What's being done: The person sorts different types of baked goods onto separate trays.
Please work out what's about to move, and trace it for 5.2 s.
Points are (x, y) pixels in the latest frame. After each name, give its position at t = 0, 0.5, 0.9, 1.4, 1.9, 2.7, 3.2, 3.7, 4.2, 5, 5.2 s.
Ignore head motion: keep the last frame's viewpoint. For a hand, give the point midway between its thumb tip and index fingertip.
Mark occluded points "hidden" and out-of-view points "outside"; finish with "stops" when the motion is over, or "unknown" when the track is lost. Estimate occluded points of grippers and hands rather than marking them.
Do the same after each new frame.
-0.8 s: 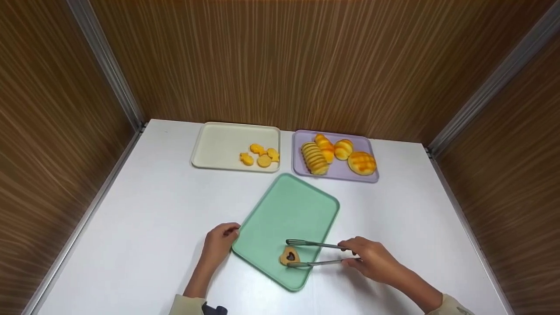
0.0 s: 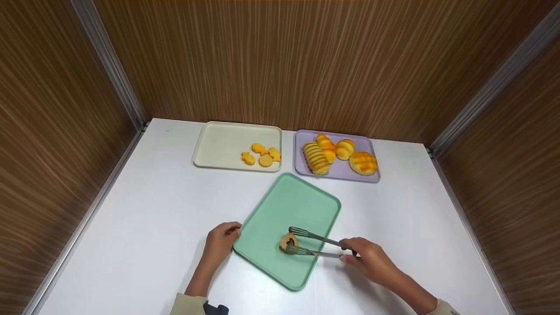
heart-shaped cookie with chocolate center: (289, 242) (282, 232) (274, 213) (261, 186) (243, 171) (231, 159) stops
metal tongs: (323, 247) (316, 239) (307, 222) (289, 197) (268, 180) (253, 167) (247, 163) (250, 164) (267, 169) (366, 203) (374, 212)
right hand: (344, 249) (337, 242) (327, 227) (307, 203) (286, 187) (267, 174) (261, 171) (263, 171) (283, 178) (378, 215) (388, 222)

